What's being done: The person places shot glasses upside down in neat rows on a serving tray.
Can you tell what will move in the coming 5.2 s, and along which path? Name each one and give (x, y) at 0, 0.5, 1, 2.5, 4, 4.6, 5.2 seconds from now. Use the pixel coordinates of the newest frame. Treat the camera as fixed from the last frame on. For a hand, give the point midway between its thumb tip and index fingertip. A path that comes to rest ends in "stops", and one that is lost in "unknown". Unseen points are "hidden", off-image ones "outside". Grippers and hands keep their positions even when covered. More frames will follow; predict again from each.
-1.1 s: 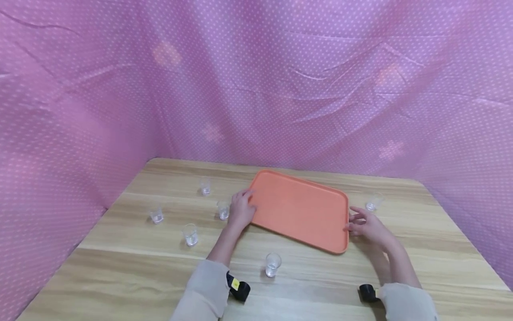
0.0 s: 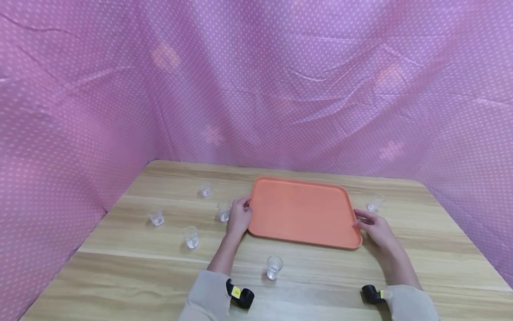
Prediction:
clear shot glass: (374, 204) (374, 204) (374, 204) (374, 205) (356, 190) (349, 186) (347, 195)
right hand: (350, 215) (350, 214) (351, 214) (369, 203) (350, 190) (351, 188) (342, 189)

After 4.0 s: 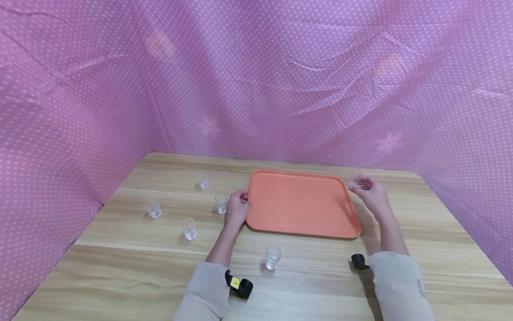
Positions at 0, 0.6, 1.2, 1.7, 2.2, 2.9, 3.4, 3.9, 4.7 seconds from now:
clear shot glass: (354, 183) (347, 179) (345, 187) (342, 193) stops
left hand: (246, 197) (246, 197) (246, 197) (246, 197) (246, 197) (246, 197) (246, 197) (247, 196) (273, 196)
right hand: (348, 182) (349, 180) (340, 181) (338, 186) (337, 187) (341, 185) (350, 197) (348, 201) (347, 202)

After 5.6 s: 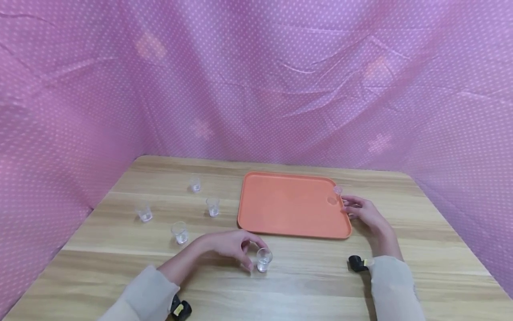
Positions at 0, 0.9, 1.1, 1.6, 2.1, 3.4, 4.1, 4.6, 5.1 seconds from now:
clear shot glass: (264, 259) (264, 260) (264, 260) (263, 259) (268, 234) (304, 191) (313, 187) (312, 192) (320, 194)
left hand: (257, 259) (261, 269) (261, 269) (262, 266) (266, 242) (303, 195) (305, 189) (311, 183) (320, 187)

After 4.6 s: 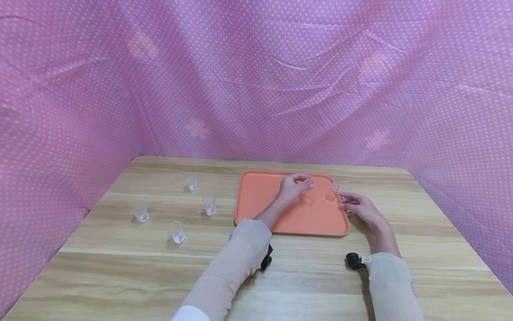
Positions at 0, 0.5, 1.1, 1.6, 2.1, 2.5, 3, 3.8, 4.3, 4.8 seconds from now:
clear shot glass: (309, 190) (317, 192) stops
left hand: (308, 181) (317, 185) (323, 184) (322, 185) (320, 180) (297, 164) (248, 170) (168, 209) (170, 231) (175, 239)

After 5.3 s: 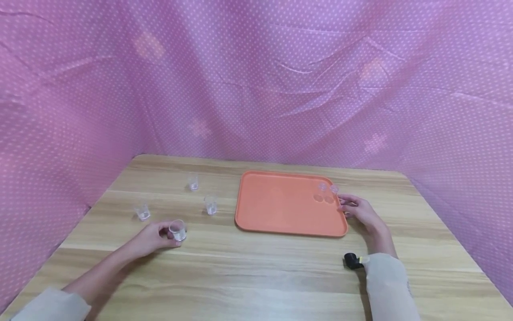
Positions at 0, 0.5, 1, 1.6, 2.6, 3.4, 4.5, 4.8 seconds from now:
clear shot glass: (178, 230) (180, 229) (201, 222) (231, 219) (269, 205) (291, 187) (298, 180) (300, 180)
left hand: (180, 236) (182, 234) (202, 226) (231, 222) (267, 211) (289, 191) (290, 184) (292, 177)

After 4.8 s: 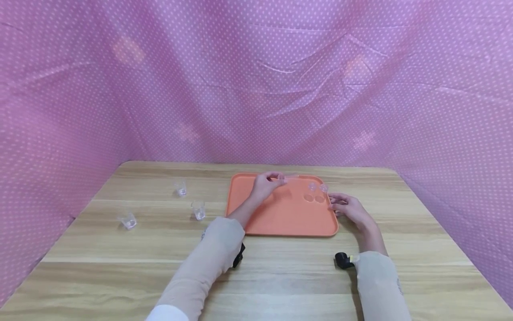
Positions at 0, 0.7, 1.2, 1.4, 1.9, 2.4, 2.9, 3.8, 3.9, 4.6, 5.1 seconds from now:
clear shot glass: (289, 180) (293, 189) (296, 191) stops
left hand: (281, 178) (291, 180) (296, 183) (297, 184) (300, 186) (299, 184) (278, 176) (205, 179) (200, 181) (193, 203) (195, 212)

